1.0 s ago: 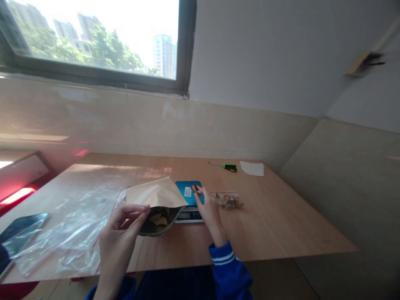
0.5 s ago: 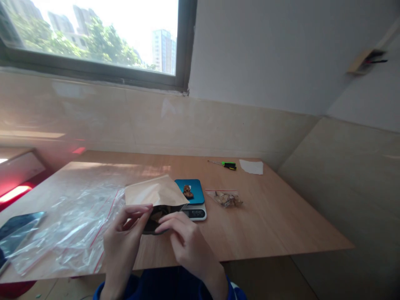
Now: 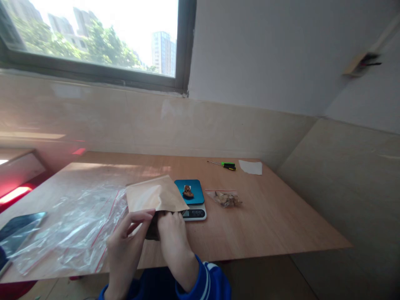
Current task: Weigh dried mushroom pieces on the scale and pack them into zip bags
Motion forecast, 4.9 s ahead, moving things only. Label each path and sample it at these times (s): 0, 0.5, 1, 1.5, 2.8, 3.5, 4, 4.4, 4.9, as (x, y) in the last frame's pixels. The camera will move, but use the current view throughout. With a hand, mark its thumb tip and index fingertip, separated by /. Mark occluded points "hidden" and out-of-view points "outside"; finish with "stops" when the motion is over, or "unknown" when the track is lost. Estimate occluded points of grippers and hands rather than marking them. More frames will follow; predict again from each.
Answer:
kraft paper pouch: (155, 198) (154, 196) (154, 197) (154, 199) (144, 205) (149, 201) (151, 202) (151, 201) (146, 204)
dark brown dried mushroom slice: hidden hidden hidden (161, 235) (181, 185) stops
pale dried mushroom slice with dark edge: hidden hidden hidden (166, 232) (194, 181) (194, 189) stops
left hand: (151, 218)/(149, 219) (148, 215)/(146, 217) (147, 217)/(146, 218) (145, 217)/(143, 218) (127, 222)/(124, 226) (138, 225)/(138, 218) (144, 231)/(145, 223) (144, 229)/(144, 221) (133, 225)/(133, 219)
right hand: (160, 217)/(155, 210) (154, 228)/(154, 224) (161, 234)/(153, 227) (169, 239)/(160, 234) (196, 181)/(194, 179) (152, 241)/(137, 236) unknown

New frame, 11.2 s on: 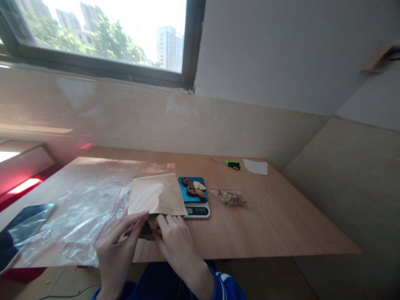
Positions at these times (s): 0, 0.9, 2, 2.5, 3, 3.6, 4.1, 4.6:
long brown dried mushroom slice: (200, 193) (200, 193) (200, 193) (200, 193) (200, 193) (205, 194) (177, 215) (158, 217)
round cream dried mushroom slice: hidden (193, 189) (185, 195) stops
left hand: (145, 221)/(146, 217) (140, 218)/(138, 214) (144, 216)/(144, 214) (109, 223)/(106, 217) (107, 229)/(103, 227) (103, 226)/(101, 226) (136, 221)/(138, 211) (137, 218)/(138, 212)
right hand: (159, 229)/(154, 230) (199, 195)/(197, 192) (202, 215)/(194, 216) (216, 214)/(209, 213) (216, 213)/(210, 211) (207, 198)/(209, 198) (182, 220)/(183, 218) (158, 224)/(160, 222)

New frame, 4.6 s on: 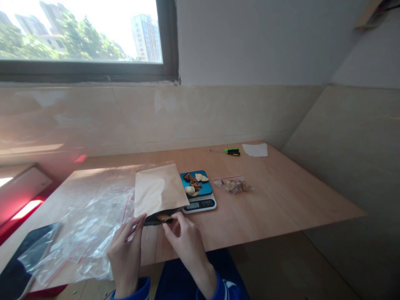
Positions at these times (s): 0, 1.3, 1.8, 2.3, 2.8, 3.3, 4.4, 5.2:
dark brown dried mushroom slice: (188, 177) (188, 177) (188, 177) (189, 165) (209, 173) (164, 251) (173, 243) (179, 217)
long brown dried mushroom slice: (164, 218) (210, 188) stops
left hand: (144, 223)/(144, 217) (122, 238)/(120, 232) (118, 239)/(118, 234) (118, 240)/(119, 235) (117, 235)/(116, 236) (129, 228)/(125, 224) (137, 228)/(139, 221) (139, 209)/(140, 207)
right hand: (166, 225)/(168, 223) (212, 191)/(214, 189) (197, 177)/(197, 174) (192, 167)/(192, 168) (218, 177)/(216, 175) (167, 246)/(164, 247) (175, 239)/(171, 240) (186, 217)/(181, 217)

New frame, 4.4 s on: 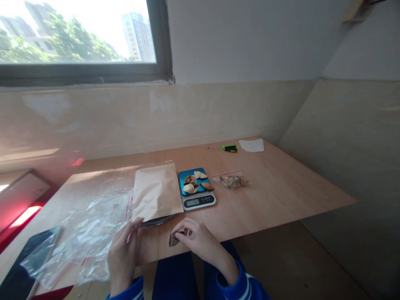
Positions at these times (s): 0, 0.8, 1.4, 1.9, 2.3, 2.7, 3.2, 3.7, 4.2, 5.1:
dark brown dried mushroom slice: (174, 239) (179, 213) hidden hidden hidden hidden hidden hidden hidden hidden
thin tan dried mushroom slice: hidden hidden hidden hidden hidden hidden hidden (163, 202) (168, 195) hidden
left hand: (139, 228)/(140, 221) (140, 208)/(141, 206) (146, 209)/(146, 205) (146, 211)/(146, 207) (150, 210)/(153, 207) (150, 210)/(151, 207) (143, 211)/(145, 206) (144, 211)/(144, 206) (141, 206)/(142, 201) (146, 205)/(148, 202)
right hand: (176, 236)/(172, 237) (186, 213)/(181, 213) (174, 202)/(171, 207) unknown

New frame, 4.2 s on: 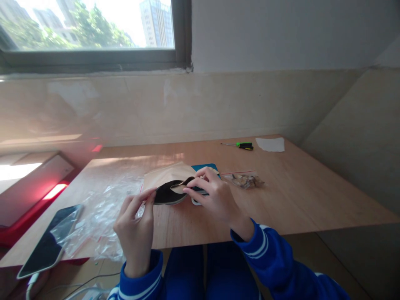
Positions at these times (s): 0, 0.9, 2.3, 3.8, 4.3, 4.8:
thin tan dried mushroom slice: (179, 187) hidden (209, 171) (205, 175) stops
clear zip bag with red seal: hidden hidden (109, 217) (109, 217) (106, 211) (184, 209)
left hand: (153, 195)/(154, 190) (158, 196)/(160, 192) (146, 198)/(147, 193) (138, 225)/(138, 225) (128, 209)/(123, 211) (184, 214)/(182, 208)
right hand: (185, 188)/(188, 187) (180, 196)/(172, 197) (213, 173)/(207, 173) (244, 178)/(236, 178) (233, 196)/(223, 194) (185, 215)/(182, 209)

